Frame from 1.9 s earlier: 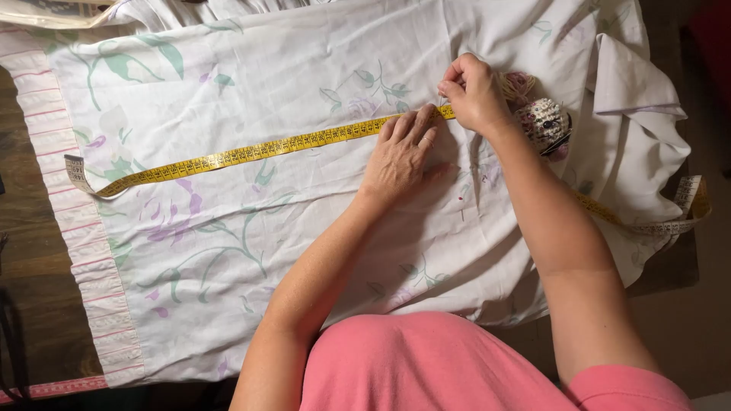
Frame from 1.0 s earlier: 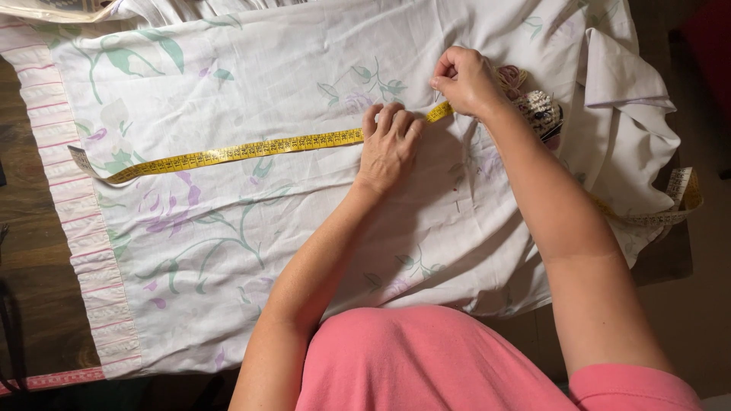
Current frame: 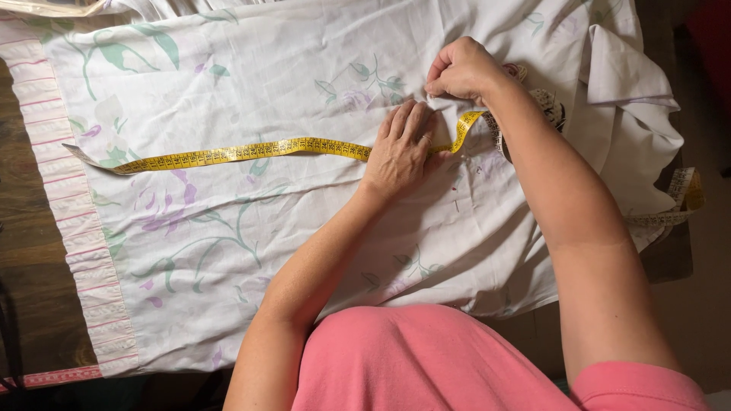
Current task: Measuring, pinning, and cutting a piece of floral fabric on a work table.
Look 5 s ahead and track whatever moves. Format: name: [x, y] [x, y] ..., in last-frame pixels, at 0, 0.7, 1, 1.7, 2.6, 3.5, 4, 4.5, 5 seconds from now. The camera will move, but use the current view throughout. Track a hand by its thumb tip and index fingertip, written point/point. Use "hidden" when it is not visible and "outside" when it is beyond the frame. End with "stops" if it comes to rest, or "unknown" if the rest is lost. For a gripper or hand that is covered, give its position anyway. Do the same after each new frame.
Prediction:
yellow measuring tape: [337, 147] [336, 148] [334, 148] [353, 165] [353, 165] [285, 126] [290, 66] stops
white floral fabric: [337, 183] [336, 184] [335, 185] [343, 179] [335, 128] [318, 131] stops
sewing pin: [431, 98] [430, 96] [429, 99] [435, 112] stops
left hand: [453, 152]/[432, 120] [448, 151]/[435, 119] [448, 149]/[435, 117] [275, 179]/[220, 135] [129, 112]/[63, 84] [73, 163]/[55, 170] [57, 92]/outside [129, 104]/[81, 79] [134, 100]/[39, 94]
right hand: [429, 91]/[429, 86] [428, 85]/[430, 83] [429, 93]/[428, 90] [424, 136]/[444, 91] [400, 58]/[434, 10] [415, 99]/[413, 91] [421, 44]/[426, 39] [405, 44]/[412, 39] [407, 39]/[415, 34]

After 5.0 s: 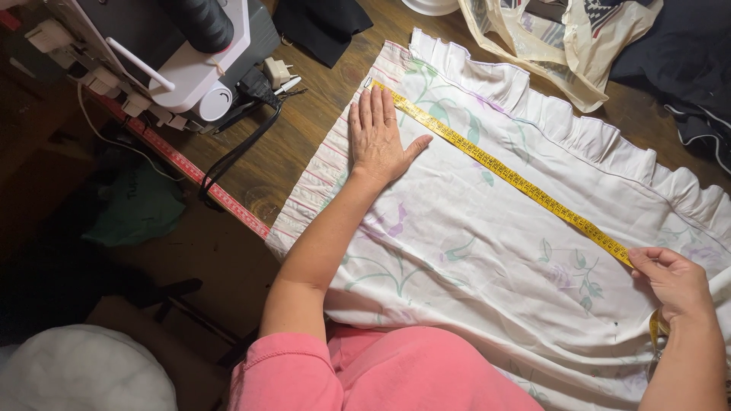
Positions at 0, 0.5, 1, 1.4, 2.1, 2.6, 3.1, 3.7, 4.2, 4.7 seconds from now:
yellow measuring tape: [537, 195] [538, 200] [548, 201] [564, 208] [562, 215] [565, 218] [555, 212] [556, 212] [553, 211] [561, 221]
sewing pin: hidden hidden hidden hidden hidden hidden [709, 380] [662, 256] [649, 252] [646, 250]
left hand: [430, 136]/[386, 88] [432, 136]/[390, 88] [431, 137]/[391, 88] [436, 139]/[392, 88] [616, 299]/[639, 269] [612, 300]/[628, 268] [616, 300]/[640, 272] [620, 301]/[648, 272] [618, 298]/[646, 272] [637, 308]/[629, 299]
right hand: [628, 251]/[636, 252] [625, 257]/[633, 260] [649, 274]/[662, 277] [655, 269]/[665, 274] [680, 274]/[694, 272] [696, 374]/[717, 372] [713, 383]/[728, 391] [661, 248]/[674, 251] [652, 246]/[664, 247] [644, 242]/[655, 241]

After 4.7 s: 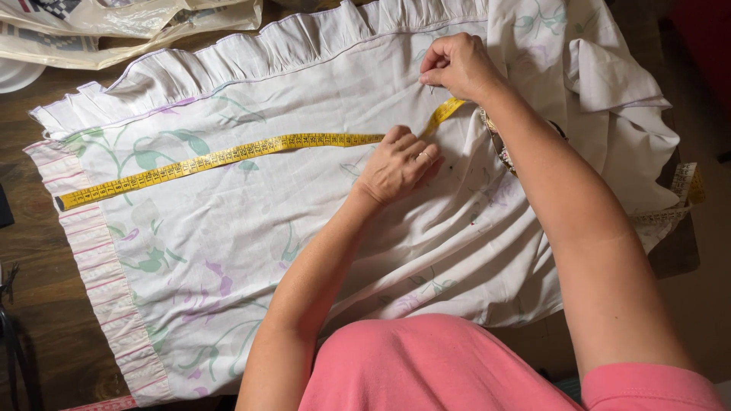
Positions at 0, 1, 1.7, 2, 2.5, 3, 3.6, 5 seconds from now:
yellow measuring tape: [337, 139] [331, 133] [331, 132] [375, 142] [328, 133] [354, 107] [313, 102] [311, 105]
white floral fabric: [343, 194] [347, 192] [346, 192] [361, 190] stops
sewing pin: [425, 87] [428, 88] [435, 92] [442, 108] stops
left hand: [442, 154]/[432, 153] [434, 134]/[440, 109] [438, 141]/[436, 114] [358, 130]/[318, 90] [271, 152]/[242, 111] [219, 165]/[184, 170] [69, 171]/[59, 165] [166, 179]/[103, 160]
right hand: [420, 80]/[424, 73] [425, 86]/[423, 73] [436, 100]/[430, 85] [438, 135]/[448, 122] [469, 139]/[461, 123] [509, 56]/[511, 50] [475, 51]/[479, 43] [447, 50]/[451, 46]

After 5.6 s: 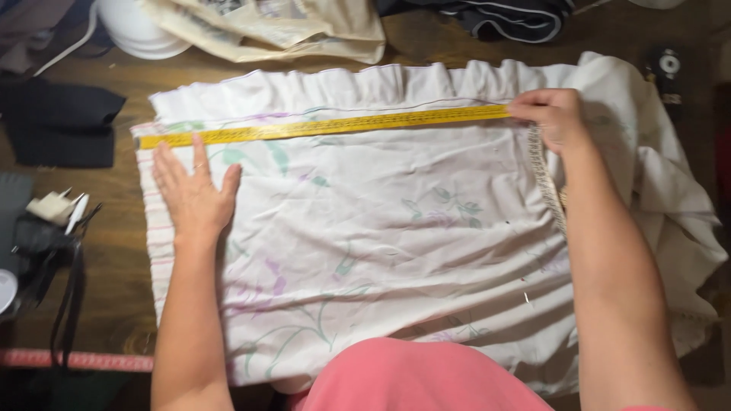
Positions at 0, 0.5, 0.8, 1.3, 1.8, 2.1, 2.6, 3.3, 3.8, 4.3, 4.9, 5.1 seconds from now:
yellow measuring tape: [377, 122] [375, 123] [370, 125] [380, 124] [393, 123] [408, 124] [403, 124] [388, 124] [386, 126] stops
white floral fabric: [411, 223] [411, 223] [411, 223] [411, 223] [411, 223] [411, 223] [411, 223] [411, 223] [411, 223] [411, 223] [397, 213] [395, 215]
sewing pin: hidden hidden hidden hidden hidden hidden hidden [493, 101] [478, 103] stops
left hand: [239, 168]/[198, 137] [236, 166]/[195, 135] [226, 149]/[194, 139] [492, 164]/[481, 130] [511, 163]/[493, 114] [507, 167]/[489, 121] [502, 169]/[488, 121] [505, 165]/[494, 118] [504, 164]/[491, 120] [505, 163]/[492, 119] [502, 150]/[487, 152] [489, 153]/[492, 120]
right hand: [509, 110]/[513, 100] [498, 112]/[502, 108] [497, 112]/[498, 110] [498, 115]/[498, 109] [500, 89]/[507, 77] [597, 196]/[603, 190] [592, 245]/[606, 233] [495, 86]/[508, 86] [479, 91]/[493, 91] [476, 94]/[488, 92] [475, 97]/[487, 95] [474, 97]/[483, 90]

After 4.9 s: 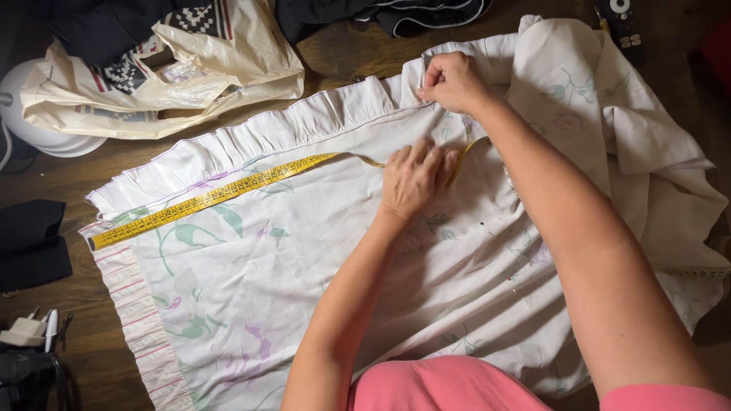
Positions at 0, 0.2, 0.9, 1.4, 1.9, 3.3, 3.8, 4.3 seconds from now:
yellow measuring tape: [331, 155] [332, 155] [333, 154] [333, 154] [333, 154] [378, 174] [459, 110] [540, 47]
white floral fabric: [371, 234] [373, 233] [372, 231] [376, 227] [376, 232] [393, 244] [399, 240] [384, 222]
sewing pin: [421, 99] [422, 99] [422, 104] [427, 99] [424, 101] hidden hidden [441, 101]
left hand: [454, 151]/[439, 157] [446, 152]/[439, 118] [456, 160]/[447, 120] [456, 159]/[447, 118] [455, 158]/[448, 116] [320, 329]/[268, 287] [290, 291]/[241, 251] [291, 288]/[239, 248]
right hand: [420, 95]/[431, 90] [419, 95]/[425, 86] [419, 103]/[427, 98] [426, 95]/[427, 92] [426, 102]/[425, 99] [605, 217]/[654, 176] unknown

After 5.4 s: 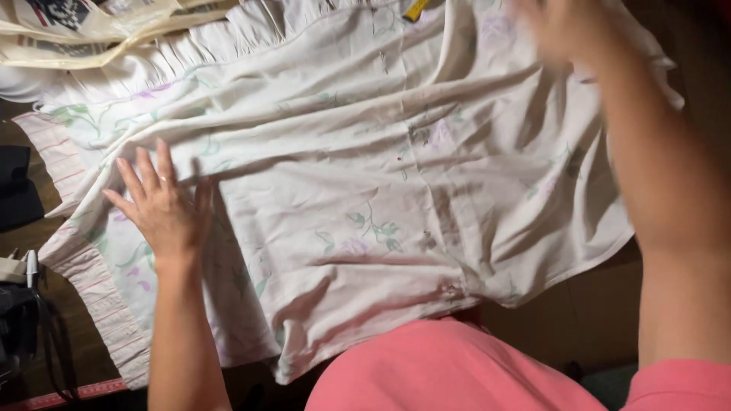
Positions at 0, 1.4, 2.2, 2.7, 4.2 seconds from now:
white floral fabric: [354, 171] [385, 314] [327, 345] [327, 345] [319, 358]
metal scissors: hidden [717, 401] outside outside outside
left hand: [203, 168]/[162, 141] outside outside outside outside
right hand: [491, 85]/[506, 43] outside/[729, 407] outside outside outside

